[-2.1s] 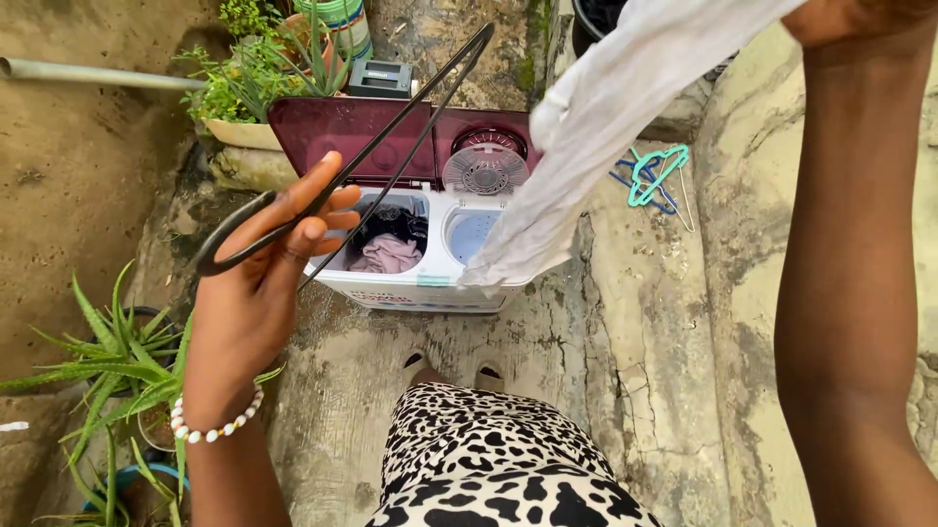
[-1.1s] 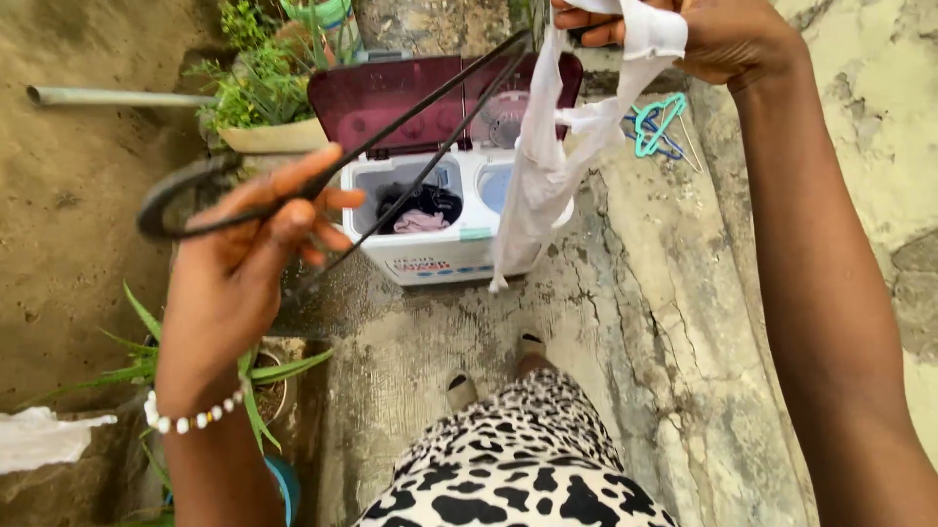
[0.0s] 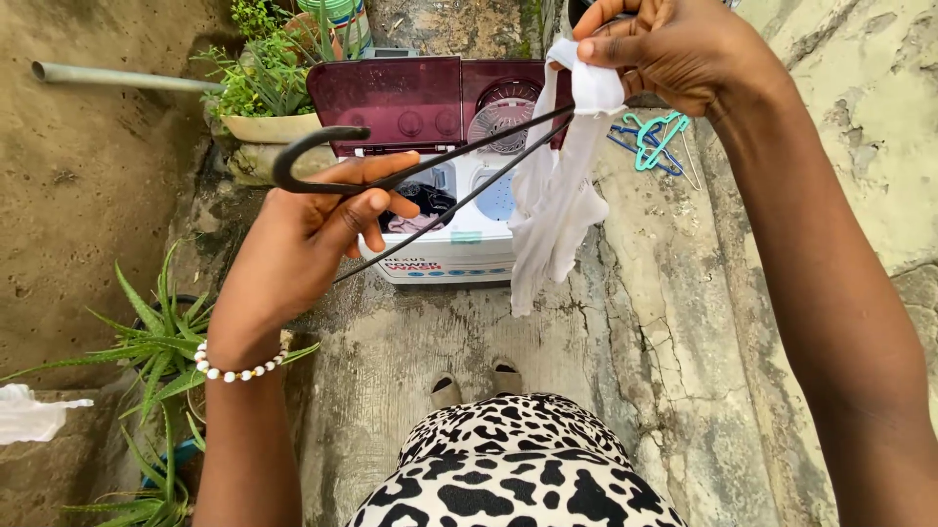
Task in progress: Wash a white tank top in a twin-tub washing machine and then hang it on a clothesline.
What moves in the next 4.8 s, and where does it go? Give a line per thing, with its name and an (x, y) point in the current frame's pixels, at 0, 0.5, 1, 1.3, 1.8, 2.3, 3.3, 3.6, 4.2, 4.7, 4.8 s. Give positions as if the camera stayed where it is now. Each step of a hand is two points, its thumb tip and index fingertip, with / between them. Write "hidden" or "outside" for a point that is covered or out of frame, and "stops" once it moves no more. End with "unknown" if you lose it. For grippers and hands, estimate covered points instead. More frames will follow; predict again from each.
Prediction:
white tank top: (560, 183) (586, 159) (611, 155) (596, 160) (561, 161) (550, 192) (595, 186) (574, 217) (504, 239) (507, 201) (511, 210)
black plastic hanger: (422, 183) (354, 182) (375, 168) (427, 177) (427, 150) (427, 123) (478, 58) (556, 100) (546, 127) (583, 101) (584, 96)
left hand: (384, 196)/(409, 158) (308, 196)/(331, 156) (317, 183)/(343, 139) (379, 190)/(408, 147) (404, 147)/(431, 104) (392, 107)/(422, 80) (520, 216)/(519, 209) (416, 170)/(431, 181) (404, 142)/(389, 122) (388, 116)/(368, 66) (426, 141)/(407, 95)
right hand: (584, 52)/(582, 37) (655, 70)/(622, 47) outside (668, 17)/(663, 13) (618, 52)/(625, 31) (646, 47)/(636, 37) (677, 35)/(665, 49) (714, 108)/(706, 104) (680, 137)/(682, 131) (698, 153)/(703, 139) (704, 154)/(708, 142)

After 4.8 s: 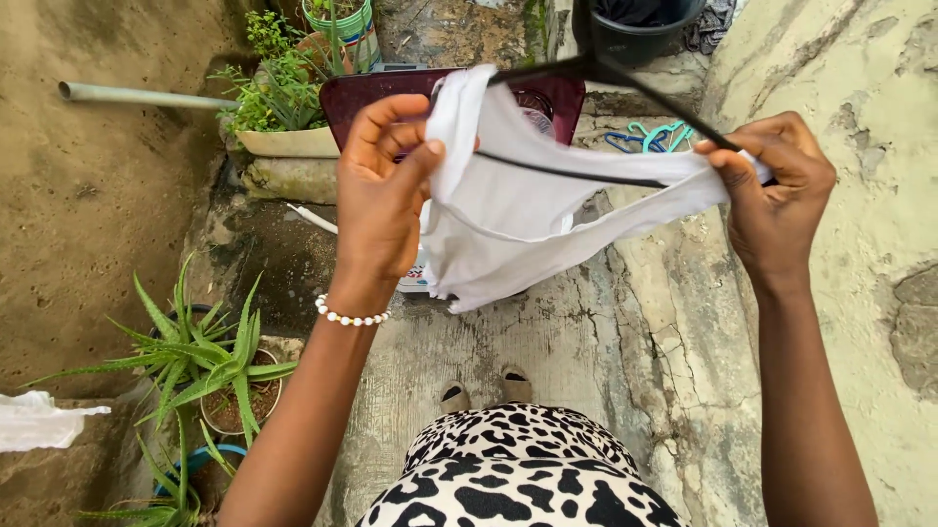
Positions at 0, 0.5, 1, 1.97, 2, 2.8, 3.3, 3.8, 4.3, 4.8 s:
white tank top: (520, 212) (566, 252) (543, 237) (507, 241) (508, 240) (532, 239) (522, 235) (505, 228) (506, 221) (496, 235)
black plastic hanger: (589, 102) (571, 155) (579, 120) (512, 128) (514, 126) (540, 102) (493, 114) (491, 107) (470, 102) (502, 119)
left hand: (438, 147)/(420, 104) (482, 171)/(492, 101) (505, 133)/(505, 117) (449, 150)/(462, 125) (450, 150)/(462, 126) (428, 131)/(441, 121) (438, 113)/(461, 93) (434, 111)/(451, 81) (410, 111)/(422, 83) (445, 124)/(459, 90)
right hand: (708, 155)/(711, 143) (713, 168)/(714, 161) (737, 134)/(748, 130) (665, 126)/(671, 125) (669, 124)/(672, 129) (730, 133)/(727, 112) (770, 85)/(738, 66) (698, 116)/(693, 118) (694, 100)/(712, 80) (656, 101)/(662, 88)

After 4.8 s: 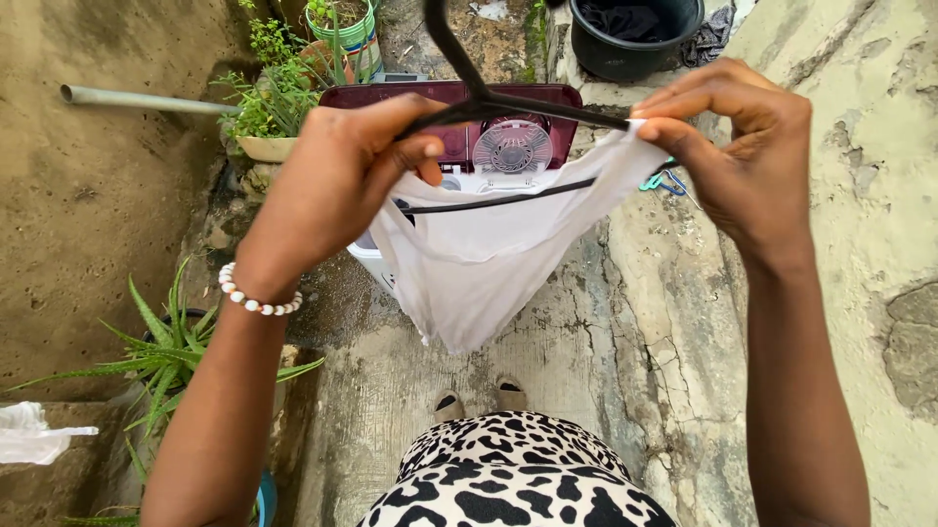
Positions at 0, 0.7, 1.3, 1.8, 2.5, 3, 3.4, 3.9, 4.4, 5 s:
white tank top: (484, 249) (504, 246) (511, 257) (463, 248) (429, 260) (459, 313) (567, 323) (817, 270) (930, 118) outside
black plastic hanger: (491, 135) (550, 139) (536, 156) (488, 152) (430, 189) (466, 250) (597, 256) (881, 166) outside outside
left hand: (435, 139)/(449, 106) (430, 181)/(439, 132) (460, 164)/(469, 140) (425, 195)/(466, 168) (376, 221)/(433, 186) (423, 250)/(472, 221) (541, 265)/(601, 244) (817, 178)/(843, 150) (903, 22)/outside outside
right hand: (642, 120)/(648, 108) (634, 135)/(630, 121) (633, 166)/(628, 133) (708, 192)/(682, 158) (650, 230)/(619, 213) (690, 205)/(675, 197) (819, 210)/(788, 190) outside/(914, 183) outside outside

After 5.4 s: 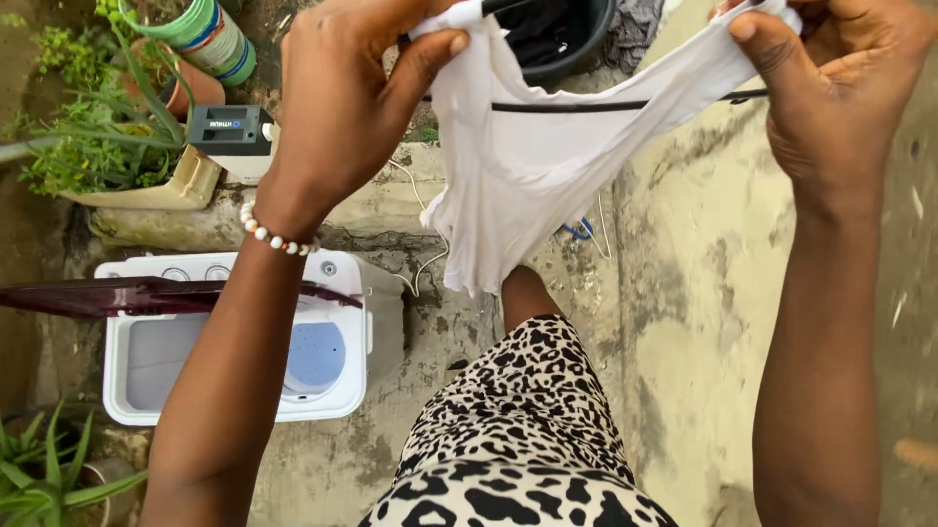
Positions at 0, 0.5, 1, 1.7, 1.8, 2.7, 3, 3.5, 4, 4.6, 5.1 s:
white tank top: (528, 154) outside outside outside outside outside outside outside outside outside outside
black plastic hanger: (586, 51) outside outside outside outside outside outside outside outside outside outside
left hand: (451, 37)/outside outside outside outside outside outside outside outside outside outside outside
right hand: (746, 40)/(753, 26) outside outside outside outside outside outside outside outside outside outside

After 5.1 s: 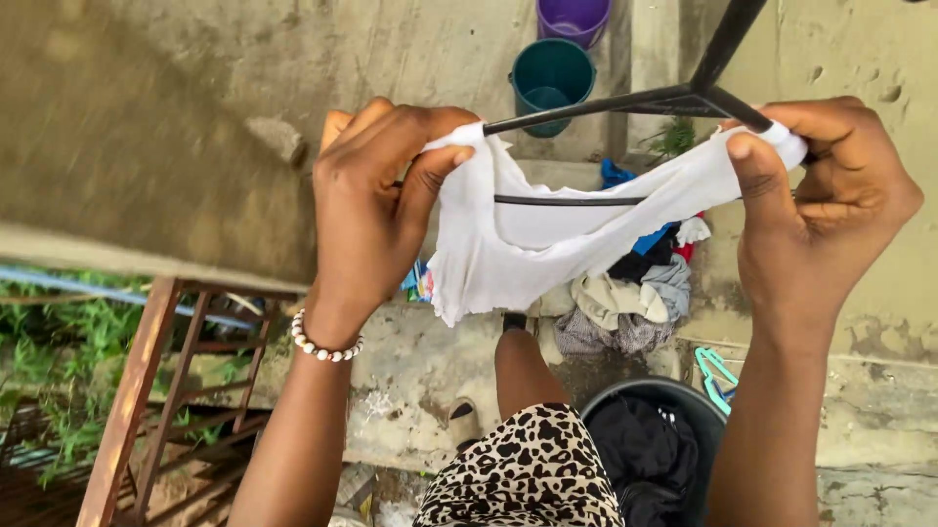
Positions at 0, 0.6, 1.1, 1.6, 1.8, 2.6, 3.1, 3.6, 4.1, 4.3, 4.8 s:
white tank top: (542, 234) outside outside outside outside outside outside outside outside outside outside
black plastic hanger: (652, 129) outside outside outside outside outside outside outside outside outside outside
left hand: (469, 147)/(461, 137) outside outside outside outside outside outside outside outside outside outside
right hand: (737, 133)/(758, 132) outside outside outside outside outside outside outside outside outside outside

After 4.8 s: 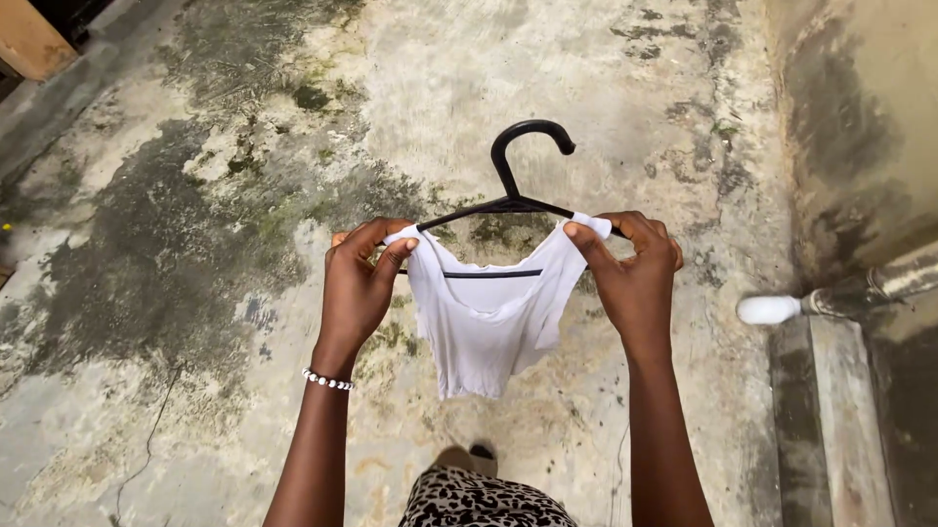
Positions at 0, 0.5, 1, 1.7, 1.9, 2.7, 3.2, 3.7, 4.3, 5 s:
white tank top: (487, 310) (500, 105) outside outside outside outside outside outside outside outside
black plastic hanger: (507, 224) (513, 49) outside outside outside outside outside outside outside outside
left hand: (413, 241)/(409, 230) (450, 56)/(448, 52) outside outside outside outside outside outside outside outside
right hand: (568, 230)/(592, 230) (550, 56)/(567, 63) outside outside outside outside outside outside outside outside

